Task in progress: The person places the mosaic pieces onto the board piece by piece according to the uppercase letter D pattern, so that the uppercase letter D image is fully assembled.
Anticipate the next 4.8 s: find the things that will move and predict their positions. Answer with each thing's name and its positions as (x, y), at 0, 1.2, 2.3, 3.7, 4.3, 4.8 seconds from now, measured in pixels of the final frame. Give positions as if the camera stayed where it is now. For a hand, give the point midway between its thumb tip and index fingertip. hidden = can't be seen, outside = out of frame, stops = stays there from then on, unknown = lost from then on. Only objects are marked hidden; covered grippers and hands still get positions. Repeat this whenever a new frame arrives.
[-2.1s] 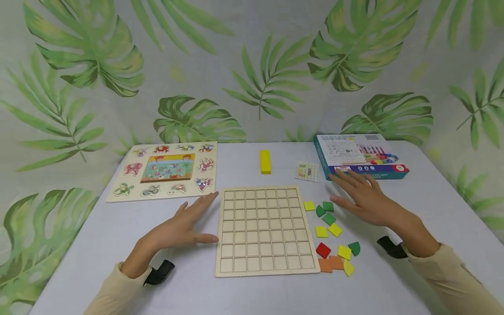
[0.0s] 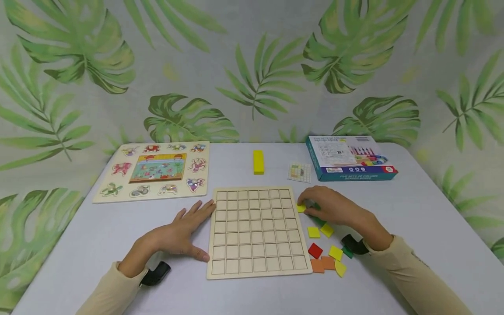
yellow square mosaic tile: (302, 208) (282, 204) (256, 204) stops
right hand: (303, 209) (284, 205) (259, 205) (259, 206) (274, 207) (299, 206)

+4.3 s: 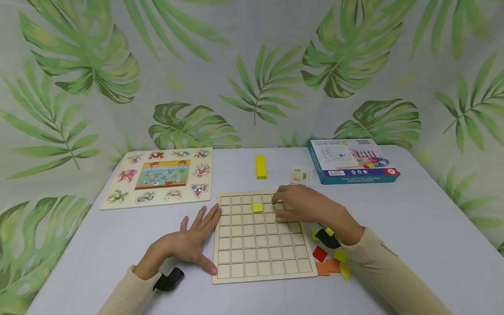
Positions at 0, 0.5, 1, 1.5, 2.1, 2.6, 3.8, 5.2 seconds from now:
green square mosaic tile: hidden hidden (324, 209) (324, 209) (324, 208) (324, 208) (314, 201) (254, 203)
right hand: (277, 211) (302, 209) (321, 207) (326, 211) (326, 210) (326, 211) (316, 202) (259, 206)

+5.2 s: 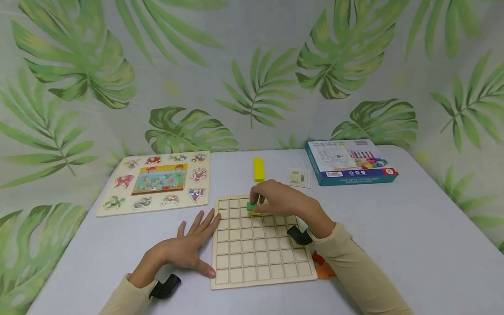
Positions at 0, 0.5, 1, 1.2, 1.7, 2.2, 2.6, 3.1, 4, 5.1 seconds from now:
right hand: (257, 209) (251, 214) (250, 215) (250, 214) (249, 213) (250, 212) (260, 211) (289, 210) (324, 225) (325, 224)

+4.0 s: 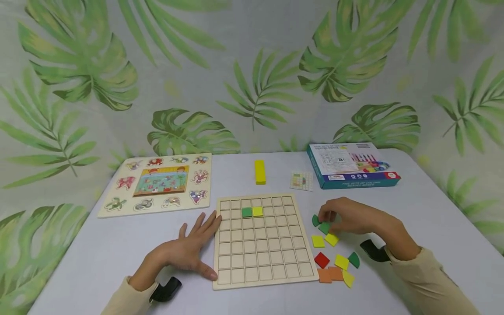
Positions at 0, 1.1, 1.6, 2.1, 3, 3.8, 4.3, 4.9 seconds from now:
green square mosaic tile: (324, 227) (324, 228) (324, 227) (324, 227) (321, 222) (278, 205) (259, 203) (237, 209)
right hand: (325, 228) (327, 227) (327, 226) (325, 227) (324, 222) (280, 201) (259, 201) (240, 205)

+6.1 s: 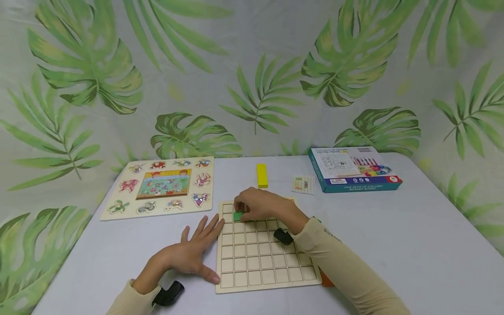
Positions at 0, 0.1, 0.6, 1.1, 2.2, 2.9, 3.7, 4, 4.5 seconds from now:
right hand: (242, 217) (243, 217) (250, 217) (254, 217) (294, 226) (317, 240) stops

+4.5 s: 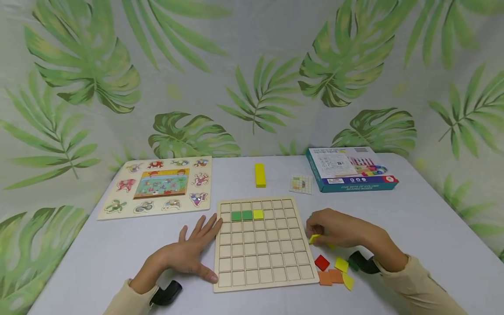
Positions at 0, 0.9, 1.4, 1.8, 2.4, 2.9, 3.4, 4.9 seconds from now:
yellow square mosaic tile: (314, 238) (289, 227) (270, 225) (253, 225) (237, 224) stops
right hand: (314, 241) (291, 226) (270, 221) (255, 220) (240, 218) (241, 226) (241, 227) (292, 228)

